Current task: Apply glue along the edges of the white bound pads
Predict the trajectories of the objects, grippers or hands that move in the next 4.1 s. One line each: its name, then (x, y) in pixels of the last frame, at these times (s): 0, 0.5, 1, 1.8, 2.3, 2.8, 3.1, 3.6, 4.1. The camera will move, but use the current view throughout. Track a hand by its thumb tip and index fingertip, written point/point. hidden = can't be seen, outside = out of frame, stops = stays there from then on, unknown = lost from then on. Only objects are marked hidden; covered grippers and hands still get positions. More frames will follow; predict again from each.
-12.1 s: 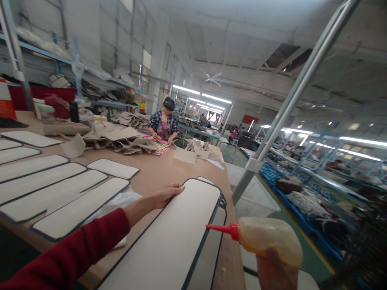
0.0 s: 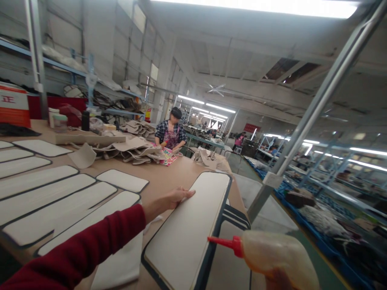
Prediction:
glue squeeze bottle with red nozzle: hidden hidden hidden (269, 241) (277, 246) (286, 251) (299, 228) (288, 233) (293, 251)
white pad with dark binding: (190, 226) (191, 224) (185, 223) (182, 228) (181, 227) (179, 225) (183, 226) (182, 227) (179, 225)
left hand: (199, 192)/(195, 200) (197, 191)/(191, 196) (195, 189)/(190, 195) (193, 193)/(189, 198) (190, 191)/(186, 195) (189, 192)/(186, 197) (187, 200)/(188, 203) (186, 202)/(188, 205) (182, 204)/(185, 207)

